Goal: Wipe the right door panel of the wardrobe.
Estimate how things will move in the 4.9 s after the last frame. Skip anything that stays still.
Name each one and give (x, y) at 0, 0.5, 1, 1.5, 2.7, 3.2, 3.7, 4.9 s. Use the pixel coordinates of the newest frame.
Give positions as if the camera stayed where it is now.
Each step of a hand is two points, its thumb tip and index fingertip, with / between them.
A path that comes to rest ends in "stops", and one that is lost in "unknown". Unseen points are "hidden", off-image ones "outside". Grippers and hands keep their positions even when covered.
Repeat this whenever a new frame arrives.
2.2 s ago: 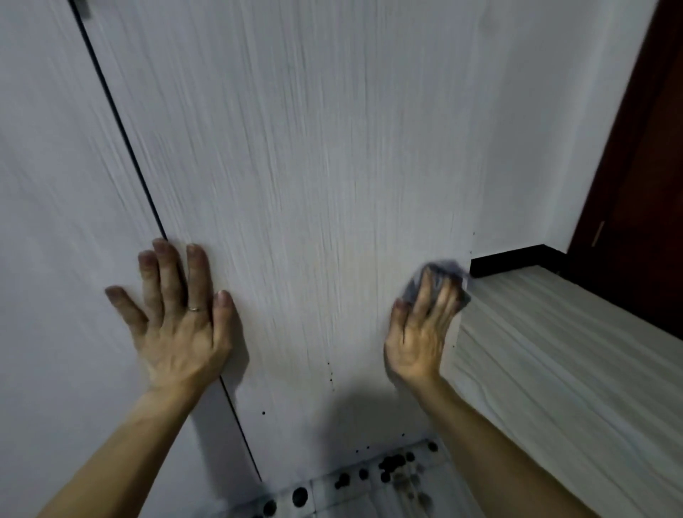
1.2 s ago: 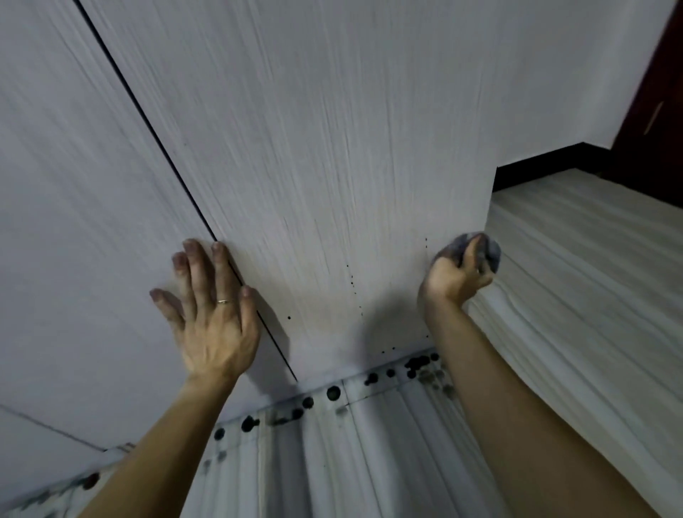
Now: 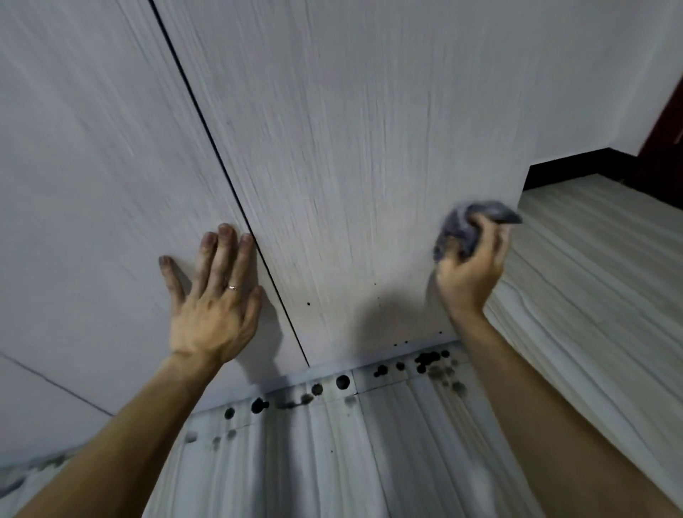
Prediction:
gray cleaning cloth: (471, 226) (375, 209) (296, 239) (435, 239) (493, 280) (453, 294) (467, 279) (454, 315)
left hand: (256, 286)/(241, 234) (265, 291)/(242, 233) (254, 304)/(228, 247) (296, 308)/(253, 246) (340, 317)/(264, 250) (333, 314)/(266, 251) (333, 312)/(264, 252) (301, 324)/(270, 260)
right hand: (451, 241)/(468, 220) (371, 229)/(369, 206) (312, 255)/(301, 241) (428, 260)/(434, 239) (486, 292)/(486, 289) (442, 310)/(441, 299) (449, 284)/(457, 282) (435, 316)/(442, 319)

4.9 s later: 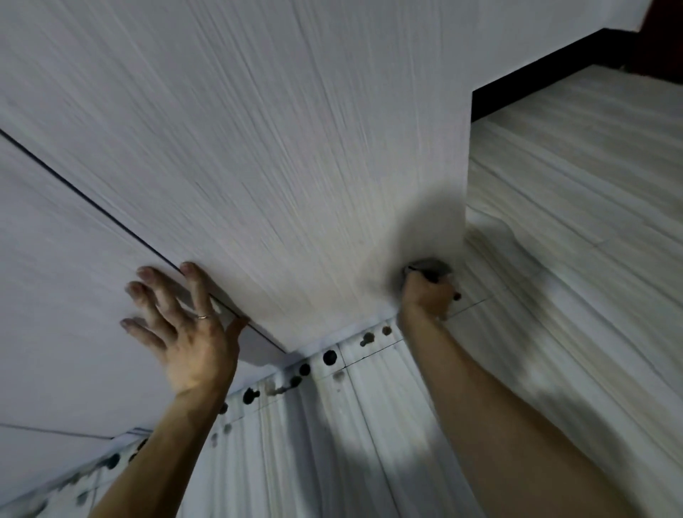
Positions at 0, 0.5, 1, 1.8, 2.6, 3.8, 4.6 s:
gray cleaning cloth: (429, 270) (453, 269) (373, 316) (436, 251) (316, 262) (275, 219) (1, 153)
left hand: (250, 319)/(183, 261) (249, 322)/(182, 262) (249, 322)/(183, 264) (243, 328)/(187, 264) (243, 333)/(184, 266) (194, 341)/(140, 268) (113, 360)/(22, 308)
right hand: (407, 276)/(418, 276) (433, 271)/(442, 263) (374, 305)/(382, 302) (415, 258)/(424, 252) (321, 273)/(331, 257) (283, 234)/(282, 213) (58, 178)/(10, 141)

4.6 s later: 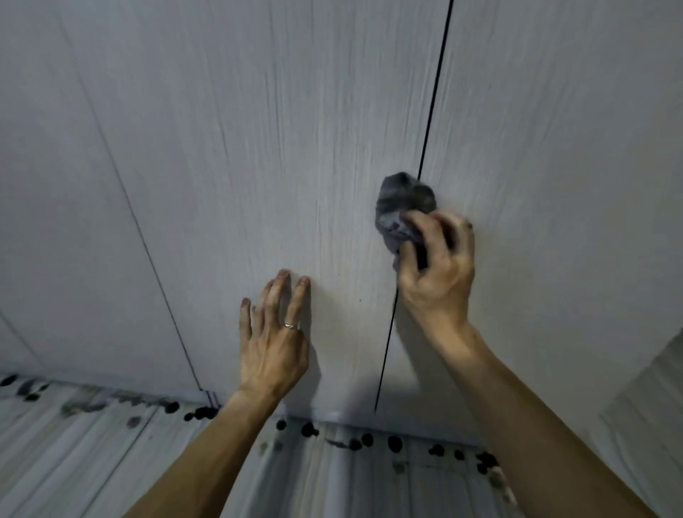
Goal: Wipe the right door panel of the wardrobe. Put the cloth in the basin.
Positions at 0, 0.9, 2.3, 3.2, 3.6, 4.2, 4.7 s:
gray cleaning cloth: (404, 211) (319, 275) (222, 420) hidden hidden hidden hidden
left hand: (298, 341)/(296, 278) (217, 326)/(215, 267) (209, 420)/(205, 414) unknown
right hand: (416, 236)/(420, 211) (320, 301)/(305, 282) (228, 424)/(214, 397) unknown

